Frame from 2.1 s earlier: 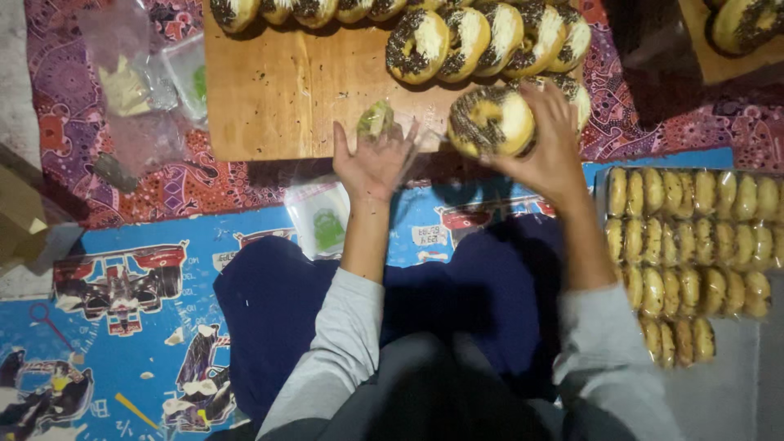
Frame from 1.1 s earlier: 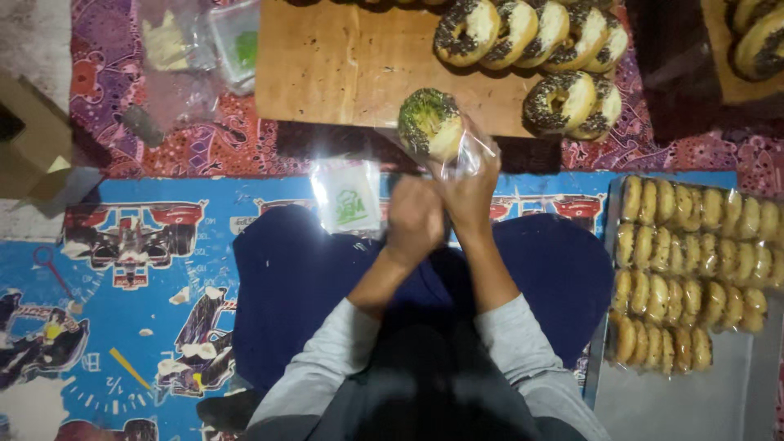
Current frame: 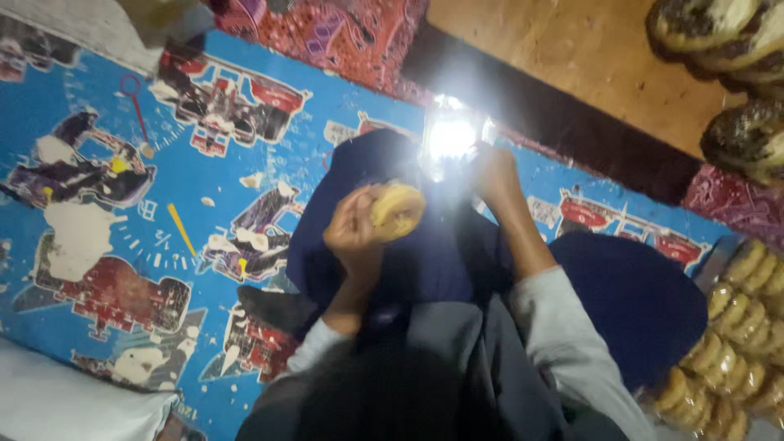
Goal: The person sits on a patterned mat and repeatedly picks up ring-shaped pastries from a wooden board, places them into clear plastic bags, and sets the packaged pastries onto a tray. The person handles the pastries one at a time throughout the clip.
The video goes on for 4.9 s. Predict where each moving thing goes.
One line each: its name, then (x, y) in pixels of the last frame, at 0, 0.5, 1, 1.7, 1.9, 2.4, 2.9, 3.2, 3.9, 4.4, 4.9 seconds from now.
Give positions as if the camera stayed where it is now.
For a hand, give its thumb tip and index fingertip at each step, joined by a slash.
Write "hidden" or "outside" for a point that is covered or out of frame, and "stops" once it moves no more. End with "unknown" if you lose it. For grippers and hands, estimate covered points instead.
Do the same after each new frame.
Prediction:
sprinkled ring pastry: (397, 211) (404, 214) (407, 191) (528, 170) (530, 171) (533, 174) stops
sprinkled ring pastry: (698, 20) hidden hidden hidden hidden hidden outside (699, 33) (618, 47) (430, 179) (416, 184)
clear plastic bag with green logo: (397, 211) (402, 212) (404, 193) (517, 178) (519, 177) (527, 176) (536, 174) stops
clear plastic bag with green logo: hidden hidden hidden (468, 136) (484, 124) (583, 104) (602, 42) (587, 27) (649, 37) (441, 169) (418, 179)
left hand: (362, 193)/(366, 184) (357, 181)/(367, 166) (371, 196)/(372, 212) (457, 123)/(457, 118) (486, 135)/(486, 125) (536, 134)/(547, 118) (537, 31)/(536, 22) (495, 5)/(527, 13) (591, 120)/(576, 84) (404, 155)/(410, 149) (394, 176)/(402, 172)
right hand: (453, 171)/(462, 140) (428, 184)/(412, 180) (437, 178)/(442, 191) (540, 146)/(569, 130) (497, 126)/(501, 119) (532, 129)/(551, 91) (697, 44)/outside (665, 75)/(770, 6) (576, 77)/(666, 32) (446, 172)/(455, 154) (449, 141)/(452, 145)

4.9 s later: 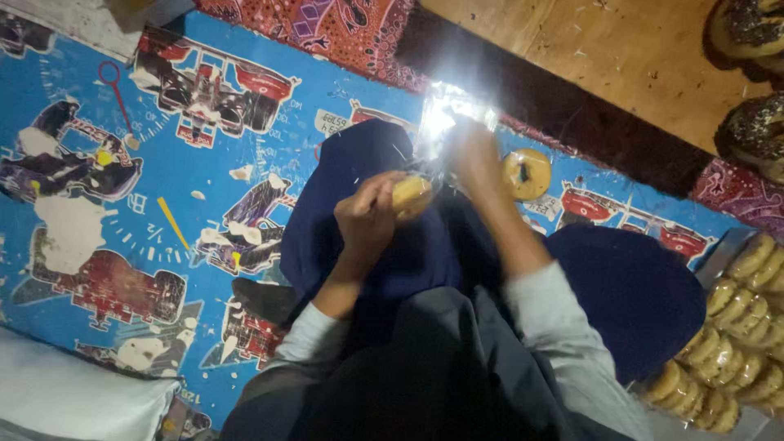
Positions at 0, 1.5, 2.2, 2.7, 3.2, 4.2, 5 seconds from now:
sprinkled ring pastry: (408, 196) (542, 175) (546, 183) stops
sprinkled ring pastry: (747, 27) (747, 27) (747, 27) (747, 27) outside (653, 57) (527, 102)
clear plastic bag with green logo: (408, 194) (542, 175) (546, 183) stops
clear plastic bag with green logo: hidden (463, 138) (481, 124) (632, 83) (619, 52) (679, 30) (535, 105)
left hand: (386, 186)/(394, 181) (459, 123)/(463, 105) (490, 114)/(476, 66) (569, 110)/(580, 71) outside/(601, 5) (616, 97)/(601, 65) (545, 184)/(518, 116)
right hand: (444, 146)/(447, 149) (563, 164)/(580, 159) (500, 116)/(504, 109) (585, 129)/(628, 77) (748, 75)/outside (617, 99)/(717, 55) (531, 141)/(558, 92)

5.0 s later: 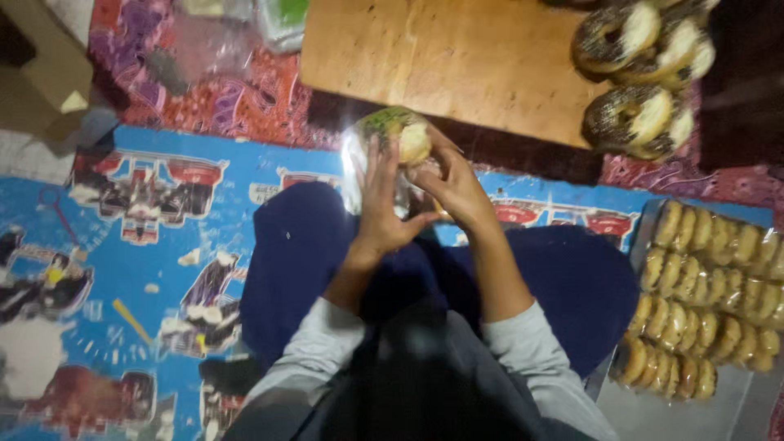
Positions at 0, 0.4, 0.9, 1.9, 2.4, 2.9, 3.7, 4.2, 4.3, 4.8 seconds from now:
sprinkled ring pastry: (397, 137) (316, 262) (324, 257) (327, 235) (459, 191) (436, 191) (743, 390) (723, 383) stops
clear plastic bag with green logo: (397, 140) (324, 254) (329, 255) (328, 235) (459, 191) (434, 191) (741, 390) (723, 383) stops
clear plastic bag with green logo: hidden hidden hidden hidden (377, 170) (377, 170) (396, 165) (425, 165) (453, 162) (552, 194)
left hand: (427, 201)/(381, 152) (285, 248)/(294, 241) (285, 255)/(290, 246) (296, 262)/(301, 271) (424, 190)/(413, 193) (437, 193)/(444, 187) (397, 149)/(398, 144) (428, 165)/(430, 162) (465, 177)/(474, 170) (569, 196)/(587, 168)
right hand: (407, 168)/(418, 123) (312, 257)/(316, 252) (340, 252)/(328, 218) (360, 219)/(371, 222) (465, 187)/(472, 182) (470, 180)/(464, 174) (767, 389)/outside (743, 411)/(711, 387) (764, 404)/(741, 384) (586, 215)/(589, 202)

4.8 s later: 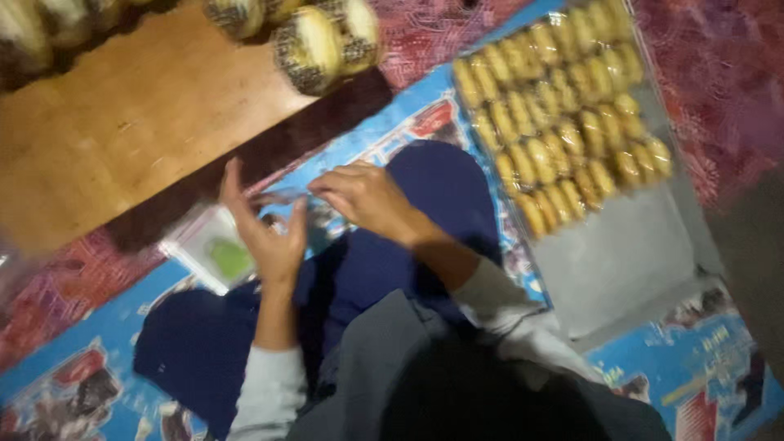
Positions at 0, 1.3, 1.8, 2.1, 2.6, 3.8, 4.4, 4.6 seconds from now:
sprinkled ring pastry: (307, 50) (349, 75) (250, 180) (217, 173) (199, 198) (192, 381) (218, 385) (189, 383)
clear plastic bag with green logo: (277, 206) (226, 138) (187, 169) (173, 175) (166, 207) (175, 389) (205, 396) (174, 392)
left hand: (298, 192)/(281, 164) (173, 155)/(201, 121) (149, 197)/(160, 134) (163, 218)/(197, 157) (121, 234)/(156, 181) (141, 395)/(140, 384) (164, 413)/(164, 403) (161, 417)/(150, 416)
right hand: (323, 195)/(316, 183) (325, 134)/(359, 44) (247, 220)/(244, 161) (225, 218)/(208, 167) (213, 240)/(177, 196) (162, 379)/(159, 368) (162, 377)/(158, 361) (212, 411)/(174, 378)

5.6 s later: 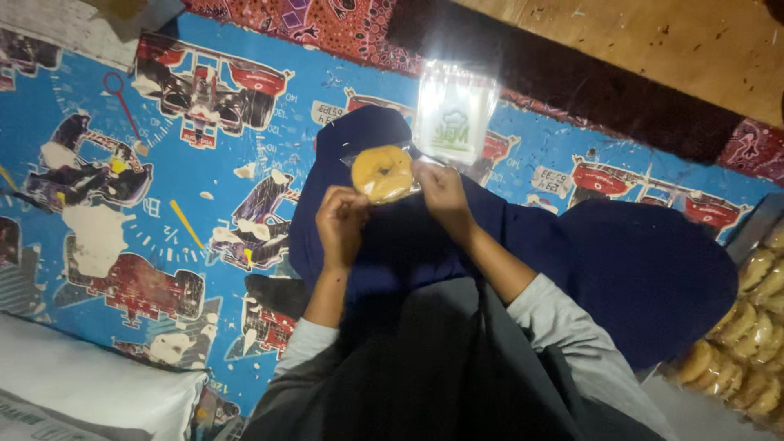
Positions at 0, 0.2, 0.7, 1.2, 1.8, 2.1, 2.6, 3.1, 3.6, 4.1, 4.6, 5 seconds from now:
sprinkled ring pastry: (382, 173) (384, 175) (456, 155) (451, 152) (448, 140) (439, 136) (442, 141) (429, 144) (427, 138) (399, 196) (371, 184) (376, 168)
clear plastic bag with green logo: (382, 173) (386, 175) (455, 157) (451, 156) (454, 155) (450, 157) (454, 162) (439, 162) (437, 151) (400, 203) (371, 184) (376, 168)
left hand: (356, 194)/(360, 202) (359, 187)/(361, 196) (416, 168)/(418, 176) (406, 148)/(423, 142) (422, 142)/(426, 120) (409, 138)/(410, 119) (414, 141)/(415, 123) (404, 142)/(404, 123) (406, 145)/(399, 123) (367, 182)/(385, 169) (331, 173)/(344, 173) (347, 187)/(351, 197)
right hand: (422, 168)/(418, 177) (456, 154)/(467, 147) (554, 129)/(554, 142) (476, 167)/(476, 164) (503, 203)/(507, 191) (505, 181)/(511, 171) (502, 164)/(507, 153) (487, 182)/(497, 159) (480, 139)/(472, 129) (426, 204)/(418, 158) (401, 155)/(397, 155) (416, 168)/(420, 172)

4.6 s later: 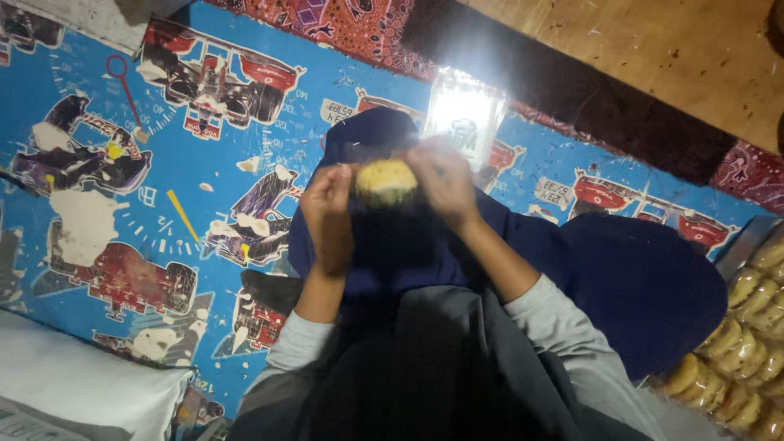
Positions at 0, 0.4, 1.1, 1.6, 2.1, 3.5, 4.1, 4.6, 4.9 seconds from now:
sprinkled ring pastry: (387, 183) (388, 166) (482, 161) (541, 158) stops
sprinkled ring pastry: hidden hidden outside outside outside (606, 51) (386, 204) (396, 201) (399, 185)
clear plastic bag with green logo: (387, 183) (388, 166) (482, 161) (541, 158) stops
clear plastic bag with green logo: (463, 120) (463, 120) (465, 112) (504, 101) (624, 88) (596, 59) (393, 193) (397, 198) (399, 178)
left hand: (342, 168)/(354, 168) (356, 183)/(358, 193) (466, 102)/(471, 97) (498, 73)/(492, 37) (604, 49)/(602, 26) (588, 132)/(593, 111) (363, 180)/(369, 175) (365, 190)/(372, 180) (380, 193)/(366, 176)
right hand: (416, 154)/(411, 154) (426, 168)/(429, 173) (530, 111)/(565, 93) (550, 111)/(559, 82) (626, 121)/(645, 87) (576, 101)/(646, 36) (394, 196)/(403, 185) (427, 167)/(424, 155) (416, 207)/(415, 164)

